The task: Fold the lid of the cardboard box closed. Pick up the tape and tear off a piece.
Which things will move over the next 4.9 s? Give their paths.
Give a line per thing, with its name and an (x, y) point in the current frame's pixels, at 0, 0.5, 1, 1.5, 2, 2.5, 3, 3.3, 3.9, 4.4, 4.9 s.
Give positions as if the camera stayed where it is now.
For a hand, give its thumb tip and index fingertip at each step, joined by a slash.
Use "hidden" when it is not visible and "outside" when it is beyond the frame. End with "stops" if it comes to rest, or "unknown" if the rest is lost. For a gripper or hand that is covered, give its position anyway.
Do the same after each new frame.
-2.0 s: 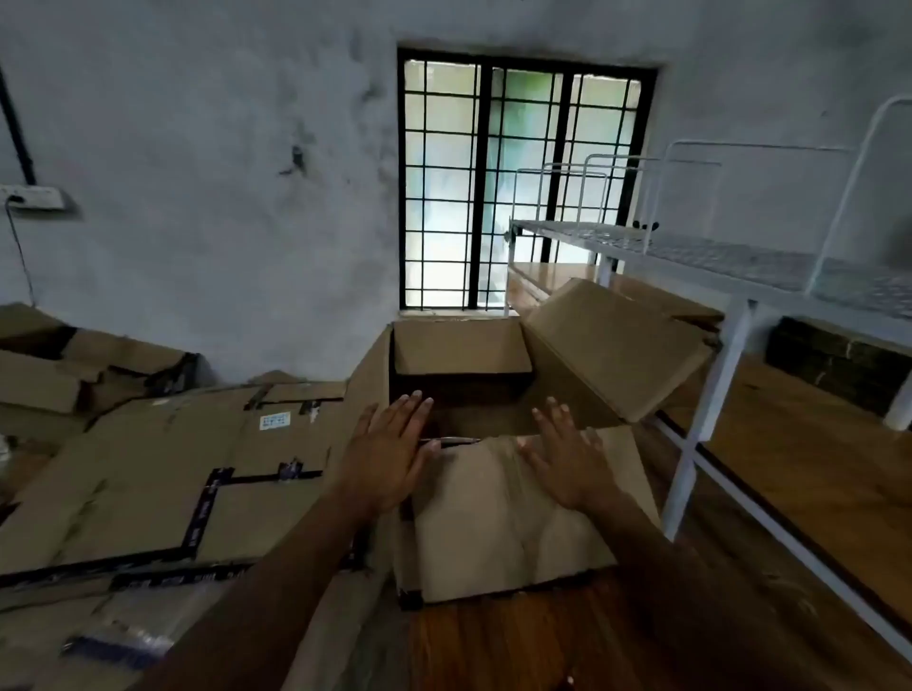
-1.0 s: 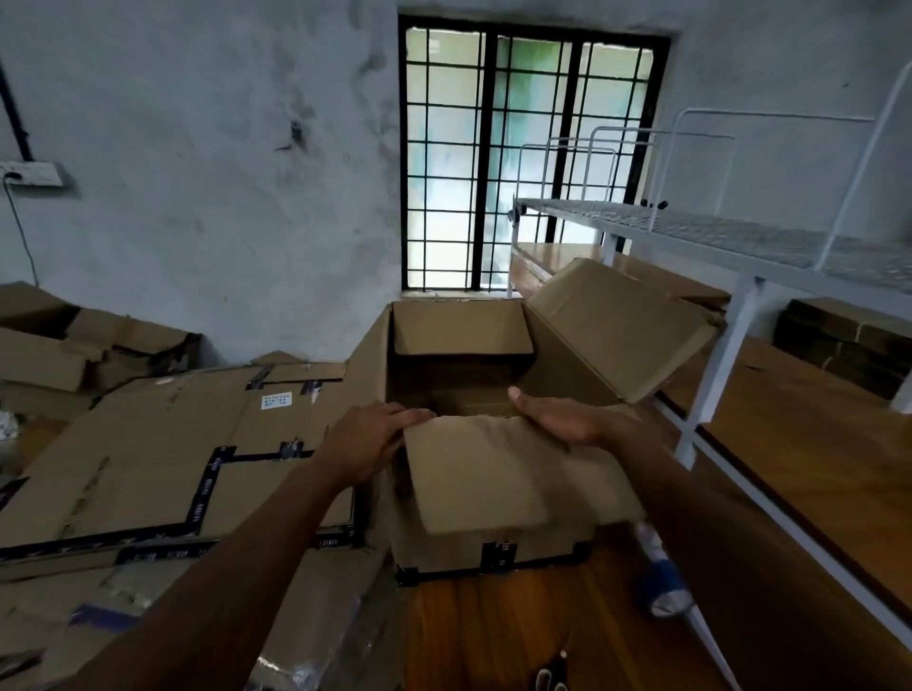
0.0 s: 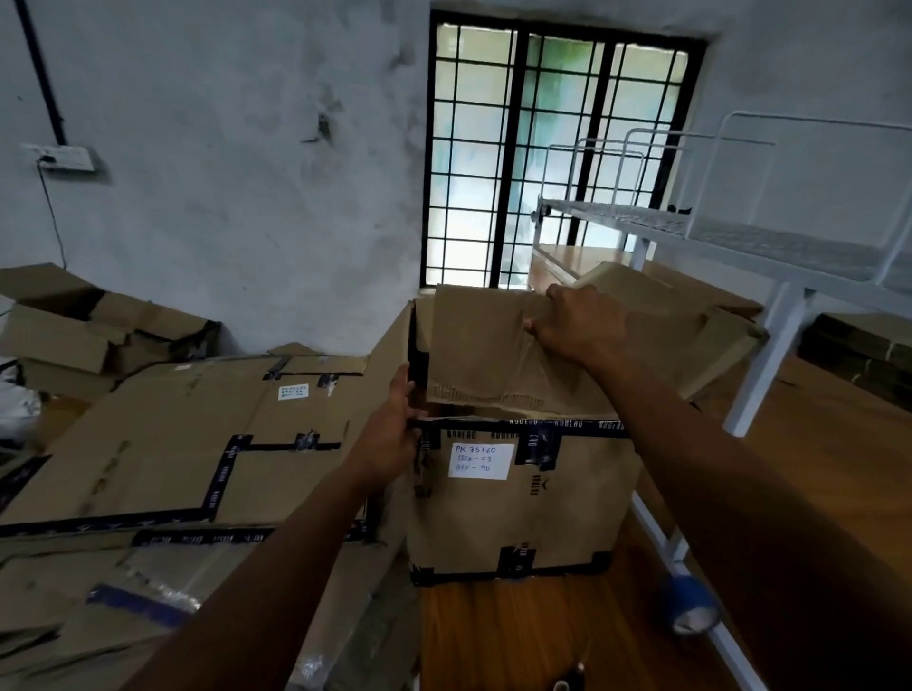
blue tape roll: (690, 606) (690, 606) (690, 606) (690, 606) (690, 606) (690, 606) (690, 606) (700, 597) (696, 592) (679, 587) (671, 596)
left hand: (415, 433)/(406, 363) (407, 428)/(420, 379) (409, 440)/(427, 398) (428, 431)/(429, 393) (434, 401)/(413, 367) (448, 433)/(446, 409) (570, 511)/(567, 453) (619, 576)/(619, 524) (644, 618)/(646, 572) (634, 602)/(634, 563) (643, 571)/(654, 551)
right hand: (525, 320)/(553, 308) (534, 329)/(543, 320) (593, 465)/(576, 444) (575, 341)/(586, 314) (521, 422)/(523, 396) (545, 455)/(545, 406) (668, 594)/(671, 570) (685, 622)/(695, 618) (675, 592)/(684, 614) (647, 606)/(658, 614) (660, 651)/(652, 620)

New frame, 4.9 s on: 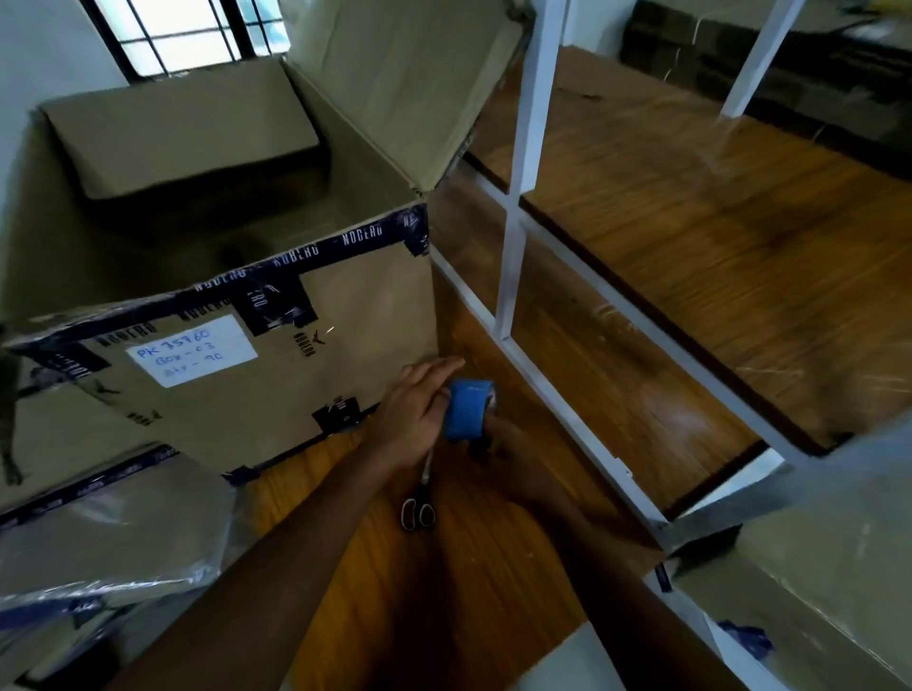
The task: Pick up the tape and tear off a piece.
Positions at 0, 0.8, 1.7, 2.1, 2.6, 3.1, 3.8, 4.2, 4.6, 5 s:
blue tape roll: (469, 409) (442, 533) hidden hidden hidden hidden hidden hidden hidden hidden
left hand: (445, 388)/(459, 358) (451, 424)/(470, 382) (390, 402)/(408, 329) (357, 363)/(373, 331) (340, 323)/(357, 302) (338, 299)/(360, 277) (296, 320)/(315, 311) (285, 288)/(300, 284) (266, 260)/(287, 249) (251, 272)/(287, 247)
right hand: (476, 451)/(468, 424) (474, 481)/(459, 454) (427, 455)/(421, 377) (389, 432)/(381, 381) (361, 417)/(362, 374) (354, 400)/(350, 350) (328, 403)/(327, 373) (341, 392)/(334, 341) (317, 382)/(316, 323) (315, 371)/(325, 316)

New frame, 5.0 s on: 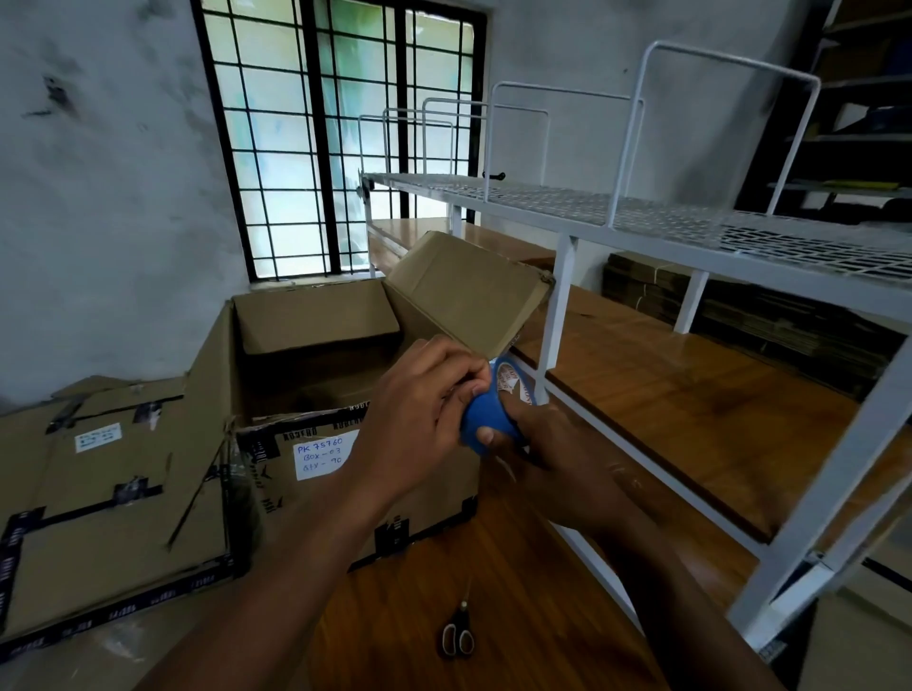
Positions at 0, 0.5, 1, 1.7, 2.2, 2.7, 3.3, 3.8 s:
blue tape roll: (493, 405) (492, 407) (492, 401) (504, 401) (508, 401) (501, 422) (513, 424) (514, 421)
left hand: (475, 380)/(481, 375) (477, 375)/(483, 374) (475, 372)/(484, 357) (486, 375)/(487, 375) (488, 374)/(492, 368) (486, 398)/(477, 400) (488, 393)/(480, 393) (490, 391)/(494, 343)
right hand: (478, 430)/(474, 411) (480, 434)/(473, 416) (484, 425)/(477, 416) (498, 424)/(485, 416) (503, 431)/(493, 418) (505, 432)/(488, 422) (517, 421)/(502, 413) (519, 415)/(505, 411)

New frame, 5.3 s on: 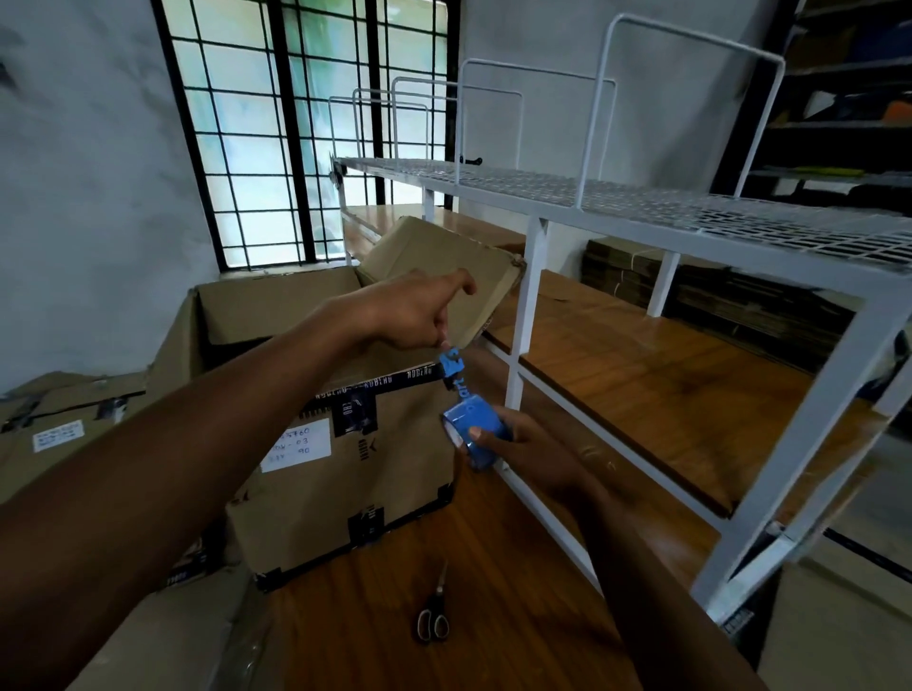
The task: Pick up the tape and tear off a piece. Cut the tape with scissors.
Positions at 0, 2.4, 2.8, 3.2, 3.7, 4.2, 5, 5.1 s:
blue tape roll: (475, 432) hidden hidden hidden (531, 515) stops
black-handled scissors: (433, 613) (433, 613) (433, 613) (436, 606) (446, 594) (447, 576) (507, 471) (511, 470)
left hand: (441, 340)/(474, 288) (486, 459)/(520, 416) (467, 539)/(458, 538) (434, 624)/(421, 609) (432, 607)/(430, 607) (431, 592)/(425, 584) (501, 468)/(501, 455) (507, 469)/(510, 454)

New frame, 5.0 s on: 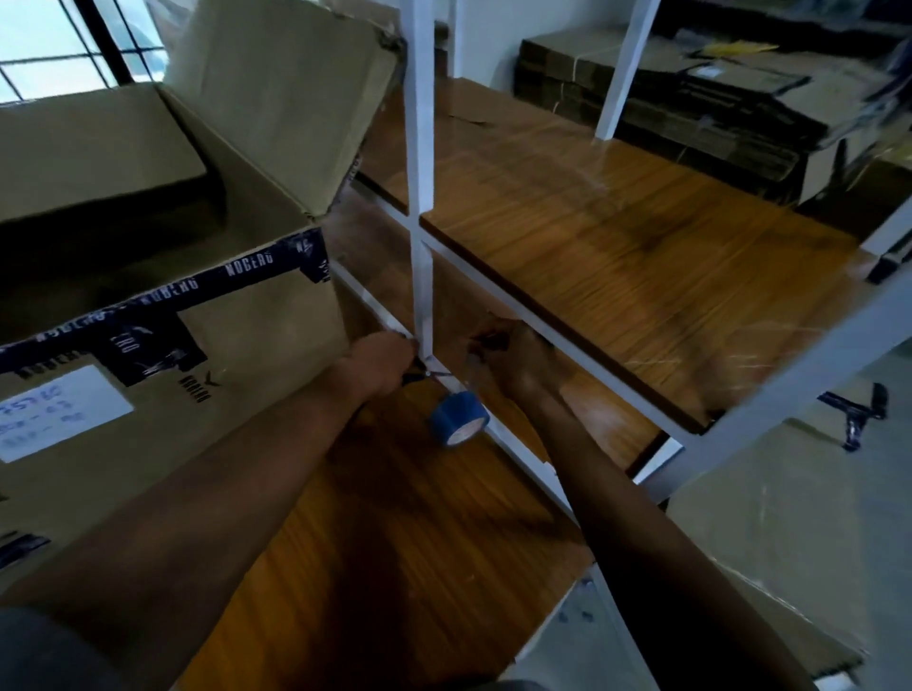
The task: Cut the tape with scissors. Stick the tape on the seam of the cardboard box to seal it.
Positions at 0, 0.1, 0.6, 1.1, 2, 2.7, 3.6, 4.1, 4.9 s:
blue tape roll: (457, 419) (457, 418) (460, 416) (462, 421) (450, 431) (417, 459) (454, 431) (457, 425) (459, 425)
black-handled scissors: (420, 373) (427, 370) (438, 367) (441, 372) (418, 364) (397, 441) (363, 434) stops
small piece of tape: hidden hidden hidden hidden (481, 345) (469, 428) (538, 417) (517, 398) hidden
left hand: (413, 371)/(412, 352) (421, 370)/(424, 349) (422, 367)/(445, 348) (425, 373)/(451, 361) (409, 366)/(406, 358) (421, 443)/(412, 443) (467, 390)/(460, 390) (458, 451)/(443, 392) (465, 457)/(441, 383)
right hand: (476, 348)/(476, 339) (477, 346)/(480, 341) (478, 348)/(473, 345) (485, 344)/(475, 343) (486, 339)/(487, 325) (467, 412)/(473, 393) (540, 414)/(543, 403) (512, 402)/(512, 385) unknown

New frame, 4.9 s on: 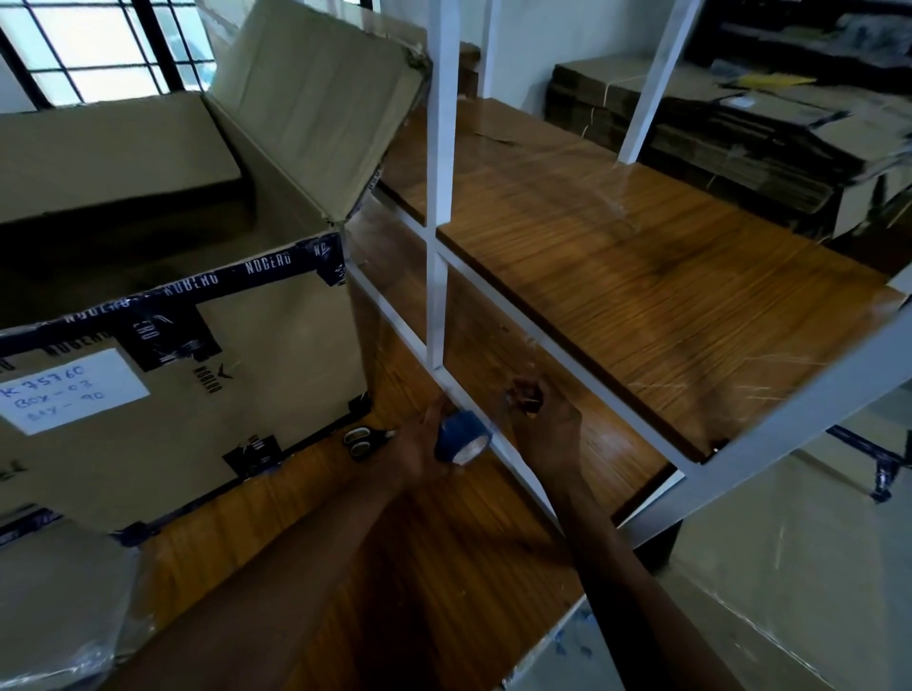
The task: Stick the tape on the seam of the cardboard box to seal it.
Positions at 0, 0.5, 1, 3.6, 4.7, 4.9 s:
blue tape roll: (462, 437) (460, 434) (462, 433) (471, 446) (438, 489) (438, 489)
small piece of tape: hidden hidden hidden (516, 388) (334, 354) (269, 337)
left hand: (465, 470)/(447, 394) (461, 459)/(440, 388) (427, 452)/(423, 408) (475, 465)/(452, 422) (323, 402)/(312, 371) (291, 413)/(225, 356)

